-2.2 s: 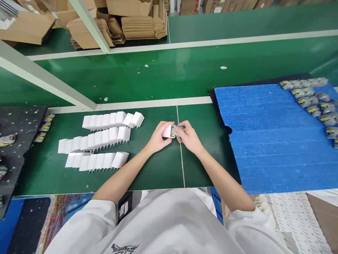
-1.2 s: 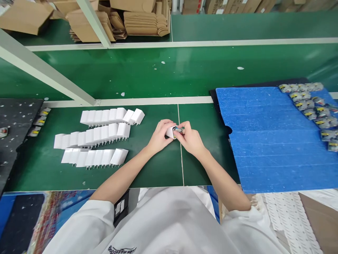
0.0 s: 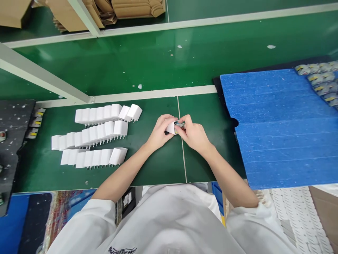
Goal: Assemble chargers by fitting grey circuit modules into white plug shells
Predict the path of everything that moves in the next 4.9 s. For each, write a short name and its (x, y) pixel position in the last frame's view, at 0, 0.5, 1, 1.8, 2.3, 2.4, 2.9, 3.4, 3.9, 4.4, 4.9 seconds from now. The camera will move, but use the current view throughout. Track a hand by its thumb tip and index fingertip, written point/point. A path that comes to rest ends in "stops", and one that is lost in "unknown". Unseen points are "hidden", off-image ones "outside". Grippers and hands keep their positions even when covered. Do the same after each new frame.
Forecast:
white plug shell: (171, 128) (173, 120) (173, 113) (166, 115) (176, 71) (180, 61) (216, 55) stops
white plug shell: (134, 112) (134, 112) (134, 112) (134, 112) (134, 112) (134, 112) (148, 116) (155, 116) (155, 118) (156, 116) (158, 119)
grey circuit module: (179, 125) (174, 117) (173, 110) (163, 116) (188, 88) (193, 82) (214, 59) stops
grey circuit module: hidden hidden hidden hidden hidden hidden hidden (314, 90) (177, 98) (161, 116) (163, 118)
left hand: (174, 129)/(177, 120) (177, 134)/(175, 116) (173, 128)/(175, 115) (173, 127)/(174, 113) (149, 116)/(142, 102) (148, 116)/(143, 104) (151, 115)/(145, 103) (156, 118)/(154, 106) (159, 119)/(150, 117) (156, 123)/(155, 108) (159, 122)/(159, 110)
right hand: (174, 125)/(177, 123) (178, 119)/(176, 117) (174, 123)/(178, 117) (173, 127)/(171, 115) (171, 81)/(179, 74) (173, 74)/(181, 67) (311, 80)/(311, 75) (307, 87)/(311, 86) (176, 98)/(181, 91) (158, 113)/(163, 113) (159, 116)/(165, 115)

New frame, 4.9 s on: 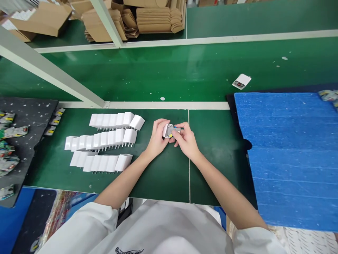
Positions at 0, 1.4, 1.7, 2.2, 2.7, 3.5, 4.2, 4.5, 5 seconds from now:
white plug shell: (167, 131) (169, 133) (178, 141) (178, 133) (176, 132) (261, 82) stops
white plug shell: (137, 122) (137, 122) (137, 122) (137, 122) (137, 122) (149, 125) (171, 129) stops
grey circuit module: (173, 131) (169, 133) (177, 141) (178, 136) (174, 137) (263, 87) stops
left hand: (167, 134)/(170, 122) (174, 137)/(174, 122) (180, 145)/(180, 133) (176, 139)/(178, 125) (177, 137)/(176, 122) (148, 126)/(152, 118) (169, 134)/(174, 127) stops
right hand: (170, 130)/(175, 128) (174, 129)/(176, 121) (174, 140)/(173, 134) (175, 138)/(176, 125) (175, 137)/(176, 126) (218, 89)/(221, 76) (313, 93)/(322, 92) (311, 95)/(328, 93) (315, 94)/(325, 93)

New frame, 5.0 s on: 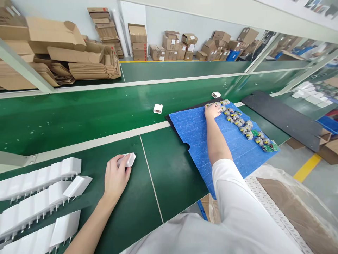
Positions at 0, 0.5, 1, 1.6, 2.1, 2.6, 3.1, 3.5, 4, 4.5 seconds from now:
white plug shell: (128, 159) (130, 160) (116, 164) (120, 169) stops
grey circuit module: (208, 106) (206, 109) (103, 177) (108, 169) (107, 170) (107, 168) (107, 168) (109, 167) stops
left hand: (125, 163)/(129, 156) (128, 163)/(128, 155) (129, 162)/(122, 152) (136, 167)/(128, 156) (135, 167)/(128, 157) (138, 170)/(132, 155) (139, 169)/(134, 155) stops
right hand: (207, 108)/(211, 106) (202, 111)/(206, 106) (137, 172)/(138, 160) (128, 176)/(133, 163) (129, 178)/(132, 166) (128, 173)/(136, 162) (128, 170)/(137, 159) (129, 170)/(137, 160) (130, 169)/(139, 159) (130, 174)/(133, 162)

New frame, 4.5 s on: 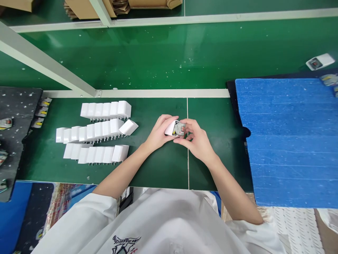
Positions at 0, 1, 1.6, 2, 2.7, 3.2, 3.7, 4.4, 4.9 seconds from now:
white plug shell: (171, 128) (179, 133) (178, 126) (176, 127) (223, 55) (272, 57) stops
white plug shell: (128, 127) (128, 127) (128, 127) (128, 127) (134, 126) (169, 122) (179, 128) (174, 129) (173, 125)
grey circuit module: (180, 129) (180, 133) (175, 131) (167, 132) (228, 90) (269, 62) stops
grey circuit module: hidden hidden hidden hidden hidden hidden (323, 74) (248, 84) (186, 126)
left hand: (180, 136)/(179, 118) (181, 143)/(184, 120) (178, 132)/(180, 120) (179, 131)/(180, 120) (140, 126)/(137, 113) (167, 126)/(168, 111) (178, 130)/(181, 120) (178, 132)/(176, 119) (179, 130)/(175, 114)
right hand: (172, 136)/(177, 125) (174, 134)/(176, 124) (174, 131)/(177, 119) (175, 131)/(178, 120) (189, 63)/(198, 60) (324, 79)/(334, 72) (315, 80)/(323, 73) (249, 87)/(255, 81) (189, 127)/(193, 128)

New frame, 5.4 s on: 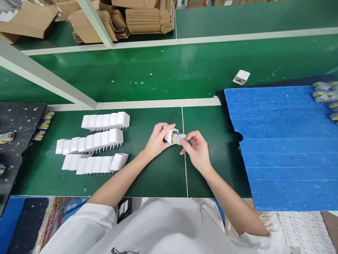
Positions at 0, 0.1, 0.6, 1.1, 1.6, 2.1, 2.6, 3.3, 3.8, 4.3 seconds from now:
white plug shell: (171, 136) (172, 137) (172, 136) (173, 137) (173, 137) (174, 139) (179, 145) (176, 138) (176, 137) (177, 140)
grey circuit module: (179, 138) (180, 138) (183, 139) (184, 139) (183, 139) (183, 138) (180, 148) (176, 140) (174, 140) (176, 143)
left hand: (176, 139)/(175, 125) (177, 139)/(176, 126) (178, 142)/(177, 125) (178, 143)/(178, 124) (178, 141)/(178, 127) (178, 141)/(180, 129) (180, 154)/(184, 134) (178, 143)/(182, 133) (179, 144)/(181, 133) (175, 145)/(183, 136)
right hand: (179, 139)/(186, 141) (180, 138)/(187, 141) (182, 136)/(186, 132) (182, 135)/(186, 133) (180, 140)/(184, 135) (179, 140)/(182, 136) (179, 142)/(176, 129) (174, 142)/(178, 131) (175, 143)/(176, 129) (181, 146)/(178, 135)

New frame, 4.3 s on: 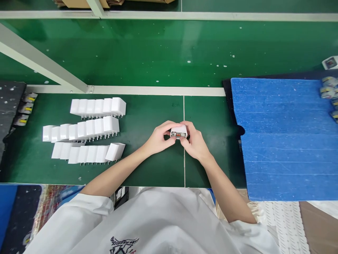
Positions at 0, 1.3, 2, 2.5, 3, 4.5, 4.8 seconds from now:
white plug shell: (178, 131) (206, 58) (274, 53) stops
white plug shell: (119, 106) (119, 106) (128, 106) (170, 122) (168, 121) (174, 124) (175, 127)
grey circuit module: (178, 135) hidden (270, 58) stops
grey circuit module: hidden hidden (335, 90) (286, 84) (185, 125) (181, 128) (182, 131)
left hand: (174, 137)/(183, 127) (129, 108)/(123, 105) (129, 103)/(121, 101) (161, 125)/(165, 109) (168, 123)/(168, 109) (177, 127)/(179, 114) (178, 128)/(178, 117)
right hand: (180, 138)/(178, 126) (188, 74)/(196, 64) (312, 94)/(327, 87) (271, 90)/(287, 76) (181, 127)/(183, 118) (183, 124)/(187, 125) (180, 129)/(184, 129)

